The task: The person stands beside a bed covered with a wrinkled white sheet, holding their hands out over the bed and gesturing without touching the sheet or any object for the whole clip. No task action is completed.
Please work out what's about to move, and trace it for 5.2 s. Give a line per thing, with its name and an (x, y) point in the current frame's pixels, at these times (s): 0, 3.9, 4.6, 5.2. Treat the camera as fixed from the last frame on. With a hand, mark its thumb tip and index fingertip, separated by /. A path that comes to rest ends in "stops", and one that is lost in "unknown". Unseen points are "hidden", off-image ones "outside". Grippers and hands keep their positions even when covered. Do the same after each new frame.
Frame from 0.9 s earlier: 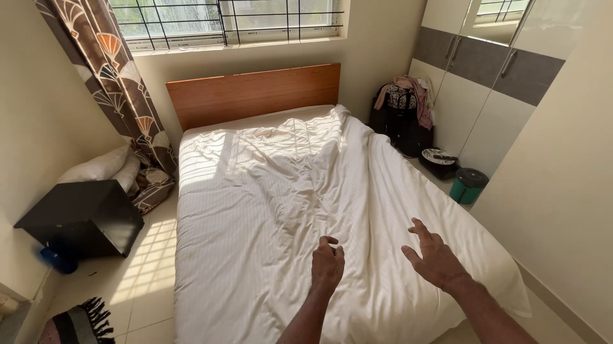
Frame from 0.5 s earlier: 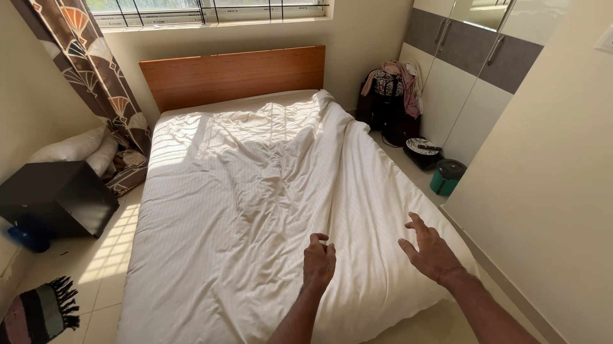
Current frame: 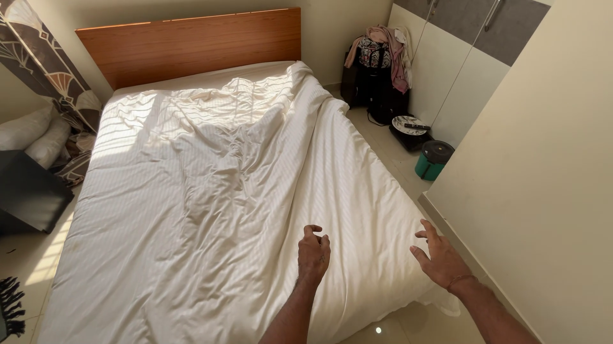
left hand: (324, 237)/(318, 231) (384, 321)/(375, 319) (307, 238)/(299, 238) (223, 216)/(207, 207)
right hand: (413, 248)/(425, 221) (440, 273)/(441, 274) (350, 222)/(352, 204) (254, 192)/(263, 176)

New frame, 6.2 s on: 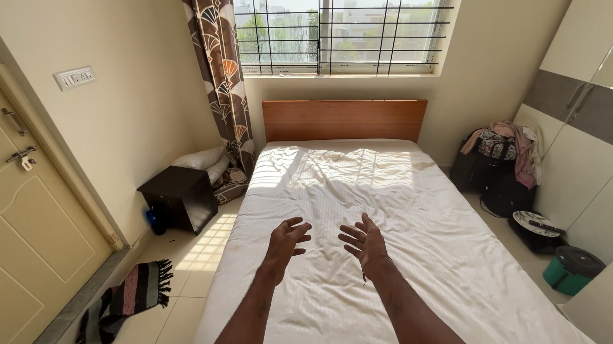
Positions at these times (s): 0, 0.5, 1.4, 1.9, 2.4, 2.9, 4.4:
left hand: (305, 226)/(299, 220) (230, 223)/(244, 222) (185, 199)/(203, 206) (166, 197)/(187, 203) (141, 206)/(168, 213) (115, 217)/(150, 222) (96, 245)/(122, 245)
right hand: (364, 214)/(355, 223) (325, 224)/(313, 231) (280, 208)/(268, 216) (259, 215)/(248, 220) (221, 228)/(212, 230) (215, 246)/(208, 247) (126, 236)/(146, 240)

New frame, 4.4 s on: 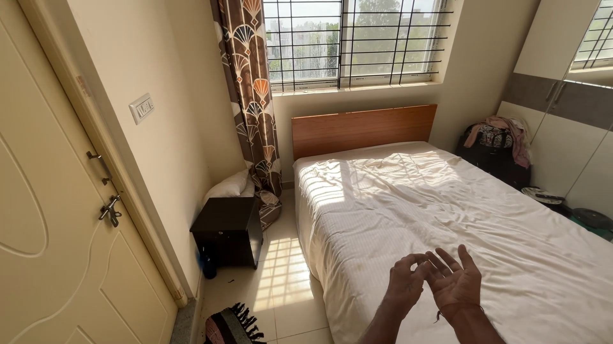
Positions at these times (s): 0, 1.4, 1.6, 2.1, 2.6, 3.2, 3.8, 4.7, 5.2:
left hand: (427, 264)/(426, 261) (434, 270)/(430, 273) (428, 270)/(425, 273) (411, 260)/(401, 246) (355, 229)/(349, 215) (340, 198)/(331, 184) (338, 175)/(330, 154) (336, 154)/(330, 156) (337, 181)/(338, 166)
right hand: (463, 247)/(439, 252) (459, 240)/(439, 251) (456, 238)/(437, 249) (449, 229)/(432, 241) (407, 207)/(392, 215) (385, 176)/(375, 187) (374, 160)/(381, 166) (361, 157)/(371, 168) (365, 164)/(377, 170)

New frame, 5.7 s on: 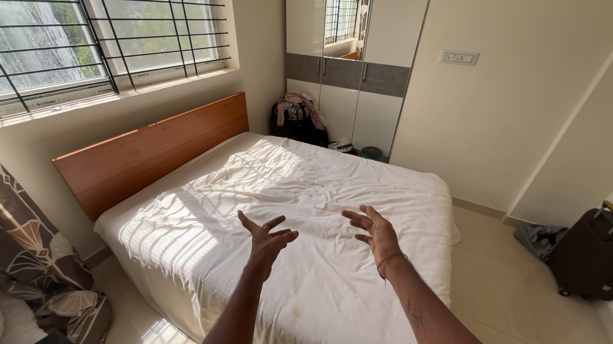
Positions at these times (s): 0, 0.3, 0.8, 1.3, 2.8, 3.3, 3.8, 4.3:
left hand: (295, 232)/(240, 214) (285, 219)/(255, 208) (280, 211)/(260, 210) (274, 206)/(260, 206) (224, 171)/(209, 173) (213, 178)/(199, 169) (173, 192)/(165, 182) (144, 208)/(141, 200)
right hand: (370, 206)/(358, 206) (369, 197)/(349, 201) (366, 200)/(345, 203) (366, 201)/(344, 200) (299, 161)/(302, 160) (274, 152)/(276, 158) (231, 154)/(237, 164) (211, 168)/(209, 178)

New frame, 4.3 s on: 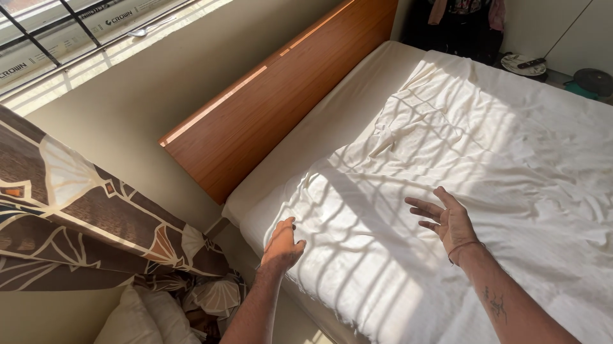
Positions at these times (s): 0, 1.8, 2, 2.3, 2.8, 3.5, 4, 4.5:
right hand: (437, 188)/(416, 196) (381, 247)/(384, 255) (387, 212)/(388, 217) (434, 199)/(431, 199) (541, 207)/(521, 200) outside outside outside

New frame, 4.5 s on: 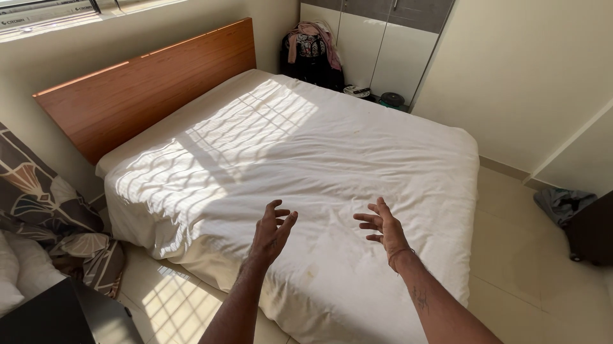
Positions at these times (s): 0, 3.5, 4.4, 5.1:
left hand: (295, 213)/(278, 202) (452, 311)/(446, 309) (482, 220)/(472, 222) (510, 160)/(474, 169)

